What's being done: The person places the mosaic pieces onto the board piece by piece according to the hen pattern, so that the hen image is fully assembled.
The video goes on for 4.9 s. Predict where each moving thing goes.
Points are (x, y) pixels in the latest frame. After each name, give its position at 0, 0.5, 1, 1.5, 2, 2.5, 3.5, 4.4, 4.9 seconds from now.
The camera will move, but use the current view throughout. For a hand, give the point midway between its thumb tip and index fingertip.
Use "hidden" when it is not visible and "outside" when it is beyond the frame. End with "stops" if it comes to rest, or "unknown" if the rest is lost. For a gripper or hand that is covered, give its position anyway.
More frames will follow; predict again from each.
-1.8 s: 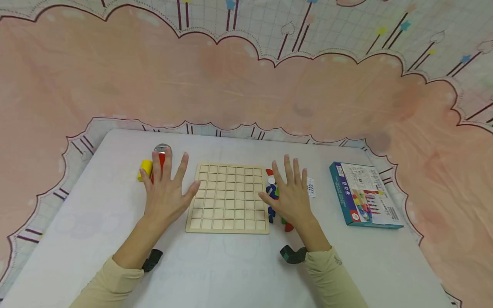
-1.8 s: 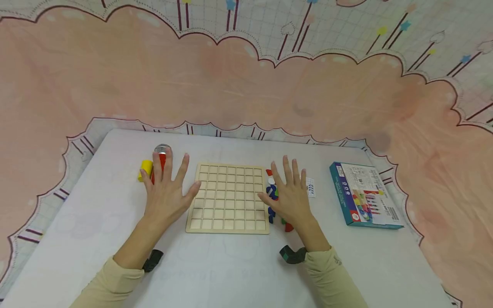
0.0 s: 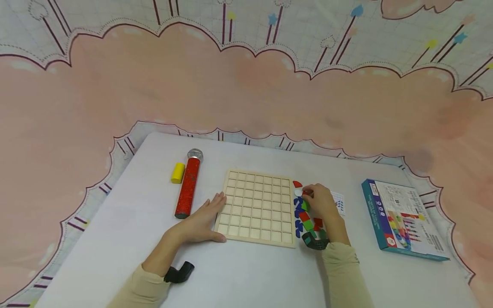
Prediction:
red triangle mosaic piece: (306, 192) (300, 193) (295, 193) (280, 193) (262, 193) (251, 191) (232, 190) stops
right hand: (297, 193) (300, 196) (287, 194) (275, 194) (258, 195) (246, 192) (228, 189) stops

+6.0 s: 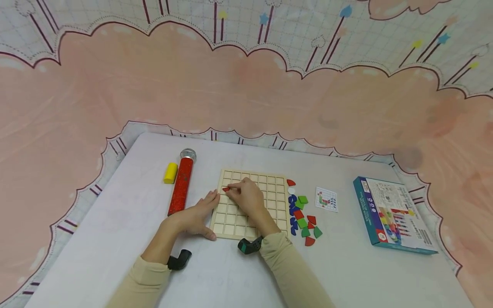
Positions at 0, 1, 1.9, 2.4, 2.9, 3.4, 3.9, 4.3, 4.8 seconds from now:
red quarter-circle mosaic piece: (290, 182) (290, 182) (290, 182) (290, 183) (294, 181) (283, 176) (251, 176) (240, 181) (236, 183)
right hand: (222, 189) (261, 178) (285, 182) (285, 183) (289, 181) (279, 174) (249, 174) (236, 176) (233, 179)

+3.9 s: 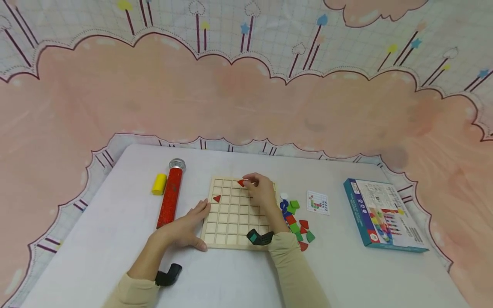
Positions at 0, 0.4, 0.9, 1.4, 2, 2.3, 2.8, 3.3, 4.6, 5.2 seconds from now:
red quarter-circle mosaic piece: (241, 182) (230, 187) (226, 190) stops
right hand: (239, 180) (226, 183) (224, 186) (223, 188) (222, 190) (223, 190) (223, 189) (223, 190) (277, 188) (278, 194)

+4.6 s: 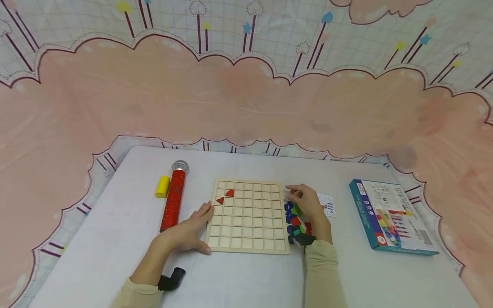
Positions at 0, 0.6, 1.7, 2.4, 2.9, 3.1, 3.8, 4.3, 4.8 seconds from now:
round white eye piece: hidden (288, 196) (271, 187) (261, 192) (251, 192) (251, 190) (237, 193) (230, 200) (229, 201)
right hand: (281, 190) (282, 195) (264, 188) (252, 192) (243, 190) (242, 190) (230, 192) (223, 199) (224, 200)

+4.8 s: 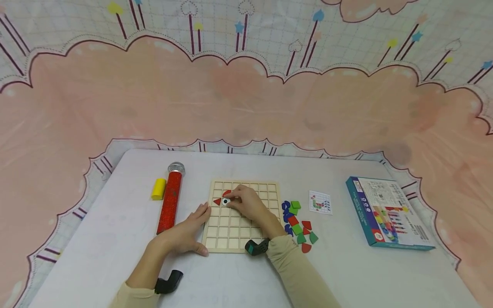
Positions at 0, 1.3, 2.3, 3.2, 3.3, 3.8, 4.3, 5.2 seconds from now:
light green square mosaic piece: hidden hidden hidden (295, 205) (295, 205) (295, 203) (291, 201) (279, 193)
right hand: (221, 200) (221, 200) (221, 200) (277, 192) (281, 195) (287, 203) (283, 202) (274, 191)

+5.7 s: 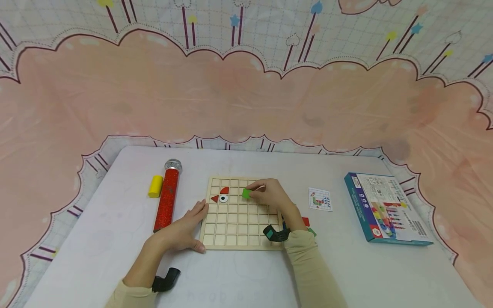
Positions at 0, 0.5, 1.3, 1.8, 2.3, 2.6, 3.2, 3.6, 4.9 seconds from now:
light green square mosaic piece: (246, 194) (225, 204) (222, 208) stops
right hand: (242, 192) (220, 202) (218, 205) (217, 204) (217, 207) (217, 207) (257, 200) (280, 201) (286, 207)

